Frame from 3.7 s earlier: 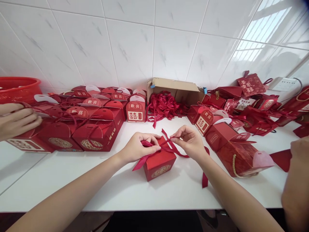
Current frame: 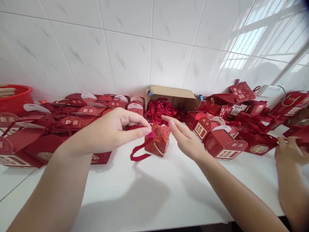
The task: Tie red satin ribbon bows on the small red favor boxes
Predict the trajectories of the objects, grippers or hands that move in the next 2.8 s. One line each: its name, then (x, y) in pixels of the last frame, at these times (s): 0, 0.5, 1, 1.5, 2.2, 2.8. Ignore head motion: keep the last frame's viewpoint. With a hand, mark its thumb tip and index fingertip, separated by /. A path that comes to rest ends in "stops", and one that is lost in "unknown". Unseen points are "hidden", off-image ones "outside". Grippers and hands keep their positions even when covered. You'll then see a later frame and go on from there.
red satin ribbon: (144, 144) (168, 116) (162, 136) (171, 129) (188, 130) (187, 159)
left hand: (148, 132)/(146, 132) (145, 115)/(136, 125) (160, 130)/(160, 136) (156, 127)/(146, 136) (148, 118)/(141, 126) (169, 132)/(161, 137)
right hand: (166, 123)/(158, 123) (193, 111)/(198, 129) (163, 123)/(155, 138) (183, 130)/(188, 136) (204, 133)/(205, 137) (185, 135)/(177, 124)

